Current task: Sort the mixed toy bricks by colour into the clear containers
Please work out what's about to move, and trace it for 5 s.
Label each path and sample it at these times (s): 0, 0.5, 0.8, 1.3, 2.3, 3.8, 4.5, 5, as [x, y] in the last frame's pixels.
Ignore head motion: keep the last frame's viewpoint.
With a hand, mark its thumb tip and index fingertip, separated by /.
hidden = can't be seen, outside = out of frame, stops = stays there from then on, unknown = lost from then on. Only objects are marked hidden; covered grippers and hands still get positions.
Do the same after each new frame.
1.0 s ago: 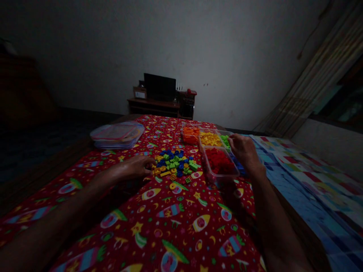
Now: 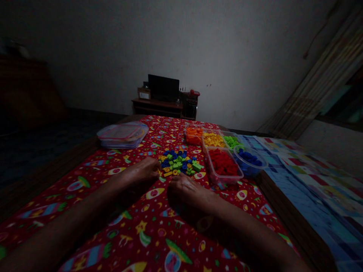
yellow toy bricks: hidden [172, 169] [184, 157] [205, 137] hidden hidden hidden hidden
left hand: [159, 174]/[160, 175] [176, 174]/[178, 159] [176, 175]/[177, 159] [166, 151]/[166, 146] unknown
right hand: [176, 193]/[172, 196] [179, 180]/[171, 174] [177, 180]/[173, 184] [206, 142]/[203, 139] [176, 170]/[172, 168] [182, 161]/[177, 161] [179, 148]/[176, 154] [173, 158]/[176, 159]

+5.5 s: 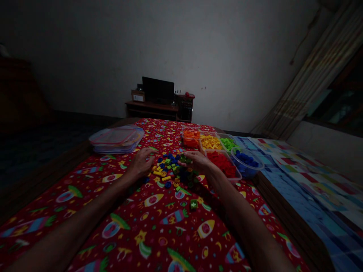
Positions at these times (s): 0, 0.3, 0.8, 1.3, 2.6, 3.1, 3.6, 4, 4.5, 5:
green toy bricks: [201, 146] [213, 137] hidden hidden hidden hidden hidden hidden hidden hidden
green toy bricks: hidden hidden hidden hidden hidden [166, 159] [171, 162] [172, 165] hidden hidden
left hand: [155, 157]/[158, 156] [151, 160]/[153, 159] [152, 161]/[154, 161] [166, 162]/[170, 159] [165, 159]/[164, 160] [167, 159]/[166, 160] [173, 163]/[175, 159] [172, 158]/[171, 152] [151, 152]/[154, 152] [149, 172]/[149, 172]

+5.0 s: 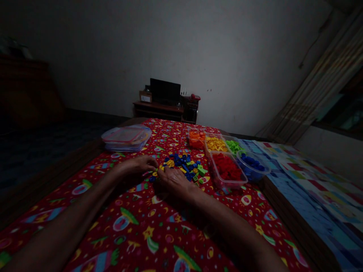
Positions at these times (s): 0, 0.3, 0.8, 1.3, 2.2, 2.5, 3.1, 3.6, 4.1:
left hand: [156, 170]/[156, 171] [157, 170]/[155, 171] [159, 163]/[153, 168] unknown
right hand: [163, 179]/[157, 175] [164, 179]/[161, 176] [224, 141]/[225, 143] [226, 132]/[224, 134] [228, 140]/[226, 140] [231, 140]/[231, 137] [181, 164]/[179, 158] [186, 164]/[183, 159] [178, 165]/[176, 162]

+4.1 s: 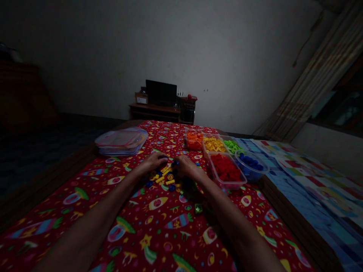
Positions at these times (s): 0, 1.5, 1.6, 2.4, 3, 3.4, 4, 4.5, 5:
blue toy bricks: [176, 162] [248, 149] hidden hidden hidden hidden hidden hidden hidden
blue toy bricks: hidden hidden hidden hidden hidden hidden [183, 164] [219, 144] hidden
left hand: [169, 160]/[169, 160] [178, 154]/[177, 154] [178, 154]/[177, 152] [176, 179]/[177, 169] [168, 169]/[170, 166] [170, 171]/[173, 169] [180, 166]/[176, 170] [173, 159]/[171, 168] [202, 201]/[207, 195]
right hand: [175, 168]/[174, 164] [247, 153]/[245, 148] [247, 153]/[246, 149] [191, 169]/[188, 164] [183, 173]/[180, 170] [184, 171]/[180, 168] [180, 168]/[177, 163] [217, 147]/[213, 145] [254, 143]/[251, 146]

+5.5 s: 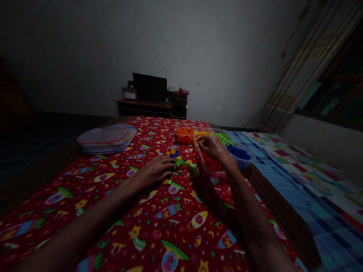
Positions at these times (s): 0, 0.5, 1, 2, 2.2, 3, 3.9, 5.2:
green toy bricks: hidden [185, 163] [179, 162] [173, 160] [186, 147] hidden hidden hidden
left hand: [172, 173]/[177, 169] [154, 171]/[157, 168] [170, 169]/[176, 165] [173, 158]/[171, 155] [162, 149]/[163, 151] [147, 155]/[150, 153] [157, 169]/[162, 168] [157, 166]/[163, 158]
right hand: [201, 144]/[198, 145] [189, 167]/[183, 164] [179, 168]/[177, 166] [171, 165]/[166, 162] [185, 149]/[183, 149] [217, 125]/[215, 127] [187, 166]/[182, 167] [181, 163]/[179, 168]

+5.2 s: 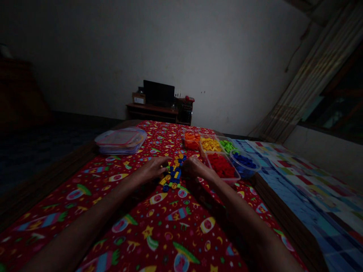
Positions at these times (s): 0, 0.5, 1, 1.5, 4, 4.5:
green toy bricks: [167, 168] [168, 165] [177, 166] [230, 137] hidden hidden
left hand: [168, 169]/[173, 162] [169, 167]/[171, 158] [178, 163]/[176, 161] [158, 159]/[160, 158] [157, 163]/[160, 164] [156, 164]/[161, 164]
right hand: [189, 168]/[187, 172] [189, 169]/[186, 172] [175, 172]/[172, 167] [229, 140]/[227, 137] [207, 141]/[204, 145] [183, 167]/[181, 167]

